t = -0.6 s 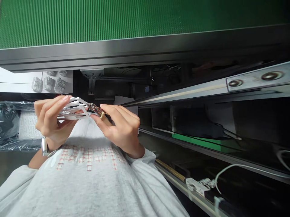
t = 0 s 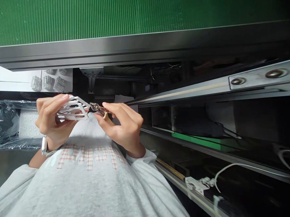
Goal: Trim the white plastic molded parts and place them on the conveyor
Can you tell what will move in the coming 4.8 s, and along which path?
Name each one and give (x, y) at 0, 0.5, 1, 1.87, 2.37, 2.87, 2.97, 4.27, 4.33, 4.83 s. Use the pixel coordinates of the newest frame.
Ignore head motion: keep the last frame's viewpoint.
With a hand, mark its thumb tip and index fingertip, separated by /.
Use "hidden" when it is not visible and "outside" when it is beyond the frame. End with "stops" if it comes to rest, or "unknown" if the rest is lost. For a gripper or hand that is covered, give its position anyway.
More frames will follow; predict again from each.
metal cutting pliers with beige handles: (101, 110) (100, 110) (98, 110) (98, 111) (100, 110) (102, 111) (102, 111) (101, 112) (101, 112) (104, 104)
right hand: (94, 114)/(100, 108) (95, 113)/(97, 105) (93, 111)/(98, 108) (93, 112)/(98, 109) (96, 112)/(100, 110) (96, 113)/(102, 110) (97, 113)/(102, 110) (97, 114)/(100, 112) (97, 114)/(99, 112) (98, 107)/(98, 104)

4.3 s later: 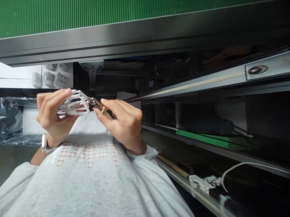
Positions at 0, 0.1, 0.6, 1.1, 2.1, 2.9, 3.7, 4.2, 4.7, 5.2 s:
white plastic molded part: (75, 103) (74, 103) (74, 105) (74, 110) (77, 104) (70, 96) (70, 98) (68, 100) (83, 113) (77, 102)
metal cutting pliers with beige handles: (99, 106) (99, 106) (102, 97) (119, 79) (94, 106) (88, 99) (89, 102) (97, 97) (98, 100) (99, 100)
left hand: (85, 105)/(69, 89) (86, 106)/(69, 90) (92, 115)/(72, 88) (81, 126)/(78, 96) (88, 119)/(83, 91) (79, 107)/(76, 88) (79, 109)/(76, 89) (75, 110)/(75, 91) (90, 110)/(91, 97) (86, 106)/(81, 86)
right hand: (95, 108)/(98, 107) (95, 108)/(98, 107) (96, 101)/(96, 98) (114, 79)/(113, 79) (90, 110)/(92, 105) (83, 103)/(86, 98) (84, 104)/(87, 102) (92, 100)/(95, 98) (90, 103)/(95, 100) (93, 104)/(98, 102)

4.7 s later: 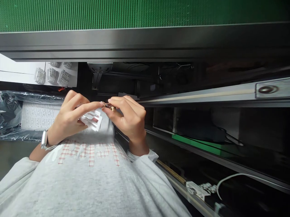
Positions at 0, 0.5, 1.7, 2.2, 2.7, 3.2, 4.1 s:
white plastic molded part: (92, 119) (86, 106) (83, 96) (83, 96) (82, 96) (83, 97) (83, 99)
metal cutting pliers with beige handles: (109, 107) (111, 107) (100, 106) stops
left hand: (99, 115)/(103, 103) (95, 110)/(92, 90) (88, 97)/(82, 82) (86, 96)/(82, 82) (86, 96)/(82, 82) (86, 97)/(82, 83) (86, 98)/(83, 85)
right hand: (100, 109)/(106, 106) (105, 110)/(109, 108) (94, 107)/(96, 103) (96, 106)/(95, 104) (96, 105)/(95, 102) (94, 106)/(94, 104) (95, 108)/(95, 110)

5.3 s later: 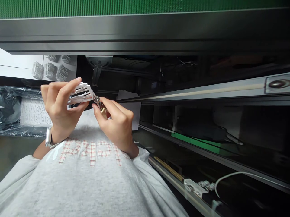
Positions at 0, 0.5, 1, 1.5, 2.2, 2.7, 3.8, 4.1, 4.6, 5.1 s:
white plastic molded part: (82, 94) (81, 93) (83, 101) (85, 109) (89, 113) (92, 110) (91, 103) (91, 103) (87, 103) (86, 103)
metal cutting pliers with beige handles: (100, 105) (100, 103) (111, 95) (133, 85) (118, 101) (131, 95) (107, 100) (107, 99) (98, 97) (96, 98)
left hand: (86, 95)/(83, 78) (87, 94)/(82, 78) (99, 114)/(90, 87) (94, 123)/(95, 99) (94, 135)/(101, 107) (98, 131)/(103, 103) (101, 121)/(98, 97) (96, 121)/(97, 93) (89, 117)/(88, 98) (89, 114)/(87, 100)
right hand: (94, 104)/(95, 102) (94, 102)/(95, 103) (105, 94)/(101, 100) (121, 79)/(121, 84) (97, 109)/(100, 103) (117, 91)/(116, 94) (85, 114)/(87, 91) (85, 113)/(89, 92) (82, 109)/(85, 93) (80, 107)/(82, 94)

